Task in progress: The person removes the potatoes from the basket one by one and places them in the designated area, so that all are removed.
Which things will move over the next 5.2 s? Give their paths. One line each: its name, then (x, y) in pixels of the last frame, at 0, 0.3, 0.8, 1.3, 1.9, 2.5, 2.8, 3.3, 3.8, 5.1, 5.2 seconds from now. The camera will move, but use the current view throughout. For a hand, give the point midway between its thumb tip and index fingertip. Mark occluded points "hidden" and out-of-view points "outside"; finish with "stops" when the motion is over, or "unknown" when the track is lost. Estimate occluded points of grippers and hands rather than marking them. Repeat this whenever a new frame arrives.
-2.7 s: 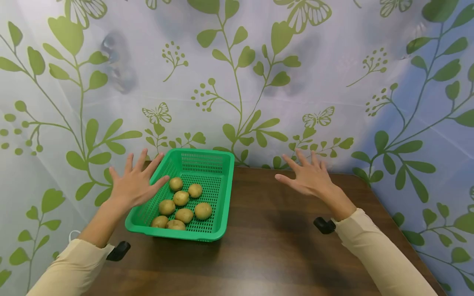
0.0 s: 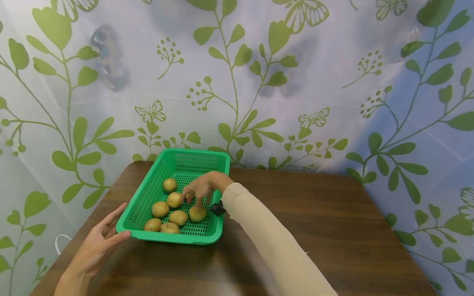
yellow potato: (198, 213) (197, 214) (198, 214) (198, 207) (208, 198) (227, 190) (239, 187) (255, 192) (260, 197) stops
right hand: (191, 209) (196, 213) (199, 217) (199, 210) (208, 201) (228, 193) (241, 190) (257, 194) (262, 197) (255, 182) (254, 181)

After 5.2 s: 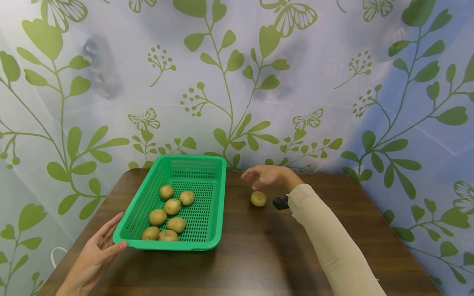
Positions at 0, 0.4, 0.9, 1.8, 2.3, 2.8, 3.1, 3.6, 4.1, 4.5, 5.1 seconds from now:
yellow potato: (187, 198) (187, 198) (187, 198) (187, 198) (187, 198) (187, 198) (188, 200) (189, 199) (193, 193) (197, 191) (206, 186)
right hand: (250, 184) (240, 182) (229, 180) (192, 183) (181, 193) (185, 199) (187, 201) (188, 201) (192, 197) (195, 194) (204, 188)

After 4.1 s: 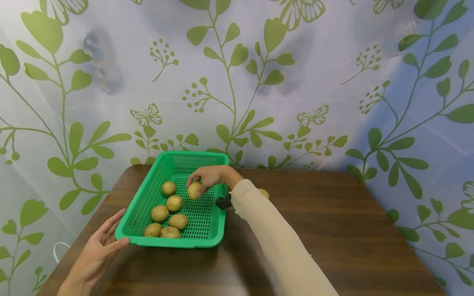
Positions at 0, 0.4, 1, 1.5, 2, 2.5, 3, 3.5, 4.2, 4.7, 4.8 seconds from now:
yellow potato: (196, 191) (199, 188) (208, 183) (215, 180) (230, 180) (248, 180) (266, 188) (278, 194) (281, 203) (282, 199) (282, 199)
right hand: (194, 194) (198, 192) (207, 185) (214, 183) (229, 182) (247, 182) (266, 191) (279, 198) (283, 204) (282, 198) (282, 197)

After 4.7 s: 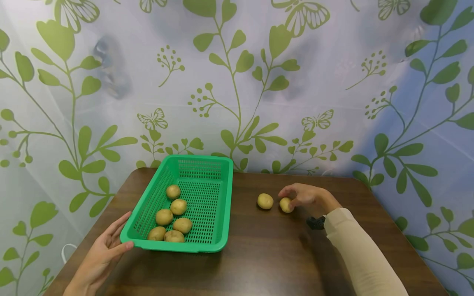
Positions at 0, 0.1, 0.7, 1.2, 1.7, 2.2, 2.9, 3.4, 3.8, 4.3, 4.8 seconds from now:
right hand: (287, 203) (287, 202) (286, 198) (274, 195) (260, 193) (240, 190) (212, 188) (187, 190) (179, 195) (177, 206) (180, 209)

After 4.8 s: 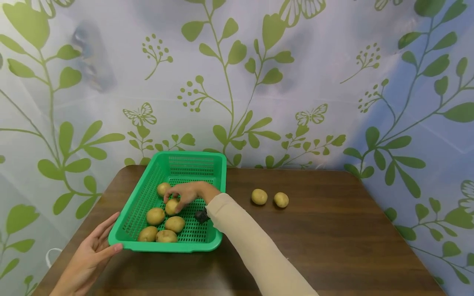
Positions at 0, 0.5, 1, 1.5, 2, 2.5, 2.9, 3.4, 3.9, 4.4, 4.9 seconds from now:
yellow potato: (173, 206) (173, 202) (179, 193) (194, 189) (213, 185) (233, 182) (252, 181) (277, 185) (294, 192) (301, 197) (300, 201)
right hand: (172, 209) (171, 205) (178, 197) (192, 193) (211, 188) (232, 185) (251, 184) (277, 187) (295, 194) (301, 199) (301, 203)

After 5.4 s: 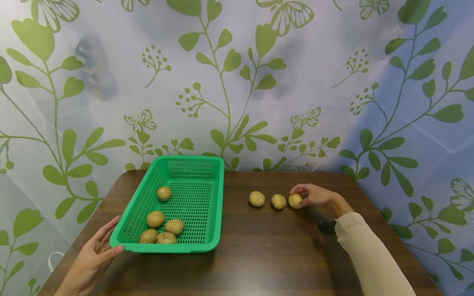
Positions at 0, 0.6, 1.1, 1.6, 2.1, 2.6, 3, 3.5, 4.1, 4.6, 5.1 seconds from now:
right hand: (298, 202) (299, 197) (291, 192) (280, 190) (267, 189) (254, 189) (241, 192) (231, 193) (219, 194) (203, 195) (184, 201)

